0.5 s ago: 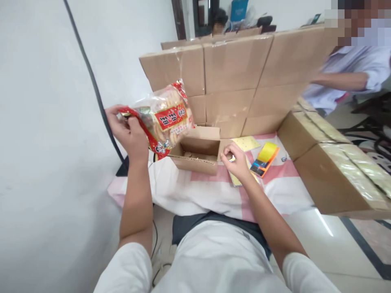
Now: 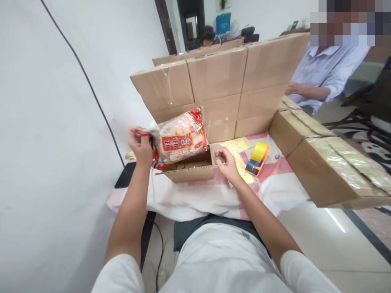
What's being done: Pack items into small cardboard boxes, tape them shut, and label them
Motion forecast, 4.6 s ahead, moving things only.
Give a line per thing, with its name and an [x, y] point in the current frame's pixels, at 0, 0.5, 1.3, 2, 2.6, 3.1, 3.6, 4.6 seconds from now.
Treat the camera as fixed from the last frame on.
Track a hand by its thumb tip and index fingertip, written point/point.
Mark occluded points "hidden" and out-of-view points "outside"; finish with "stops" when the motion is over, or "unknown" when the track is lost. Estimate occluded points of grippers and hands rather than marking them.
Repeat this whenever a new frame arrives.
small cardboard box: [189, 167] [192, 166] [196, 157] [192, 158] [195, 159] [194, 158] [188, 156] [188, 156]
red snack bag: [178, 138] [191, 149] [203, 153] [200, 147] stops
left hand: [148, 130]/[142, 132] [180, 151]/[176, 136] [193, 159]/[205, 151] [176, 160]/[168, 148] [202, 168]/[198, 152] [206, 159]/[201, 151] [249, 159]/[249, 148] [249, 166]/[247, 165]
right hand: [217, 160]/[216, 155] [219, 159]/[218, 155] [221, 154]/[227, 142] [212, 151]/[213, 138] [224, 147]/[222, 137] [256, 152]/[258, 160] [259, 150]/[252, 155] [262, 151]/[254, 151]

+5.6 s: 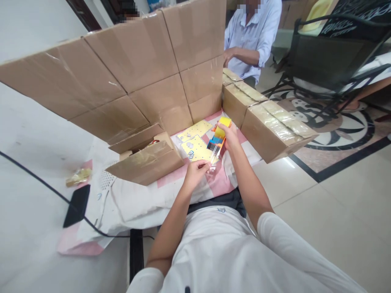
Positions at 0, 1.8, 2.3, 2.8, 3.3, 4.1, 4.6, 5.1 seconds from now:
orange tape dispenser with yellow roll: [220, 135] hidden [218, 138] [213, 136] [192, 125] stops
strip of clear tape: [214, 160] [207, 165] [198, 167] [187, 164] [159, 183] [168, 141] [163, 142] [156, 132]
left hand: [211, 163]/[211, 166] [213, 159]/[213, 161] [197, 163]/[199, 163] [186, 160]/[188, 157] [160, 195]/[160, 183] [149, 142]/[149, 136] [160, 158]/[153, 147] [159, 156]/[153, 145]

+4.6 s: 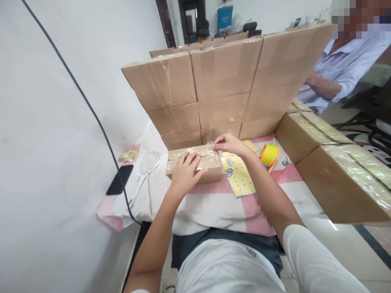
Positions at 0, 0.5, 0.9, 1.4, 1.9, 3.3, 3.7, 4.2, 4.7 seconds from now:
strip of clear tape: [214, 155] [225, 147] [216, 156] [224, 153] [220, 156] [219, 154] [221, 157] [221, 156] [219, 161]
left hand: [205, 168]/[201, 155] [204, 166]/[201, 153] [205, 167]/[201, 154] [205, 166]/[201, 154] [204, 166]/[202, 154] [214, 169]/[222, 162] [214, 169]/[222, 162] [215, 170]/[224, 162] [215, 172]/[224, 164]
right hand: [209, 148]/[215, 150] [225, 140]/[231, 147] [211, 149]/[216, 152] [220, 145]/[231, 149] [211, 149]/[220, 151] [213, 141]/[219, 146] [226, 150]/[222, 153] [222, 157]/[218, 146] [224, 165]/[217, 155]

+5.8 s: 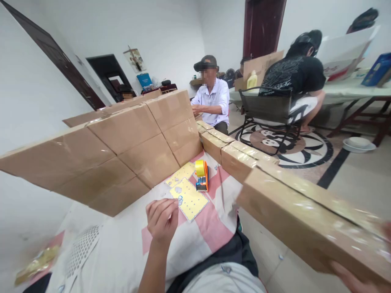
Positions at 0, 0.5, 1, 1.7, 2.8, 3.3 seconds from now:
small cardboard box: hidden [315, 214] [302, 206] [287, 195] [241, 169] [232, 171]
left hand: [174, 202]/[177, 205] [182, 201]/[185, 204] [179, 204]/[183, 207] [178, 210]/[183, 210] [172, 216]/[176, 216] [138, 234]/[141, 232]

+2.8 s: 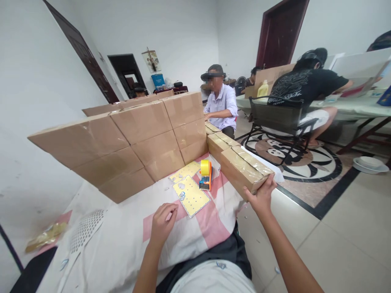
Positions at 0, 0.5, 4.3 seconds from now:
small cardboard box: [246, 172] [237, 171] [237, 171]
left hand: [175, 209]/[178, 209] [141, 220]/[143, 219] [79, 223]/[109, 220]
right hand: [242, 187]/[273, 173] [243, 201]/[265, 188] [170, 230]/[167, 199]

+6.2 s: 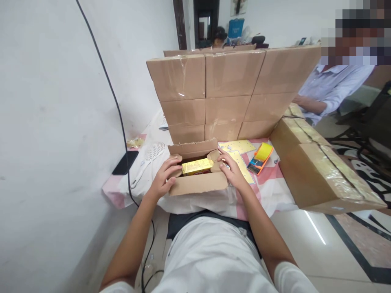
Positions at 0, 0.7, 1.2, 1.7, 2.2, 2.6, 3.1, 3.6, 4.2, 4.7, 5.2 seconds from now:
orange tape dispenser with yellow roll: [260, 158] [260, 158] [260, 158] [260, 158] [260, 158] [260, 158] [259, 158] [248, 167] [243, 163] [253, 161] [256, 162]
small cardboard box: [197, 171] [197, 171] [197, 170] [197, 171] [195, 170] [195, 168] [194, 155] stops
left hand: [176, 178]/[184, 169] [186, 169]/[195, 165] [188, 170]/[195, 166] [176, 170]/[178, 158] [175, 168]/[169, 161] [200, 176]/[200, 167] [201, 159]/[199, 153] [238, 177]/[238, 175] [238, 176]/[237, 180] [239, 185]/[237, 190] [238, 188]/[236, 193]
right hand: [219, 164]/[217, 163] [220, 167]/[218, 162] [220, 167]/[218, 161] [220, 167]/[220, 148] [220, 161]/[215, 162] [243, 160]/[239, 153] [263, 151]/[259, 156] [263, 161]/[247, 163] [254, 160]/[247, 170] [273, 153]/[262, 161] [278, 154]/[265, 158]

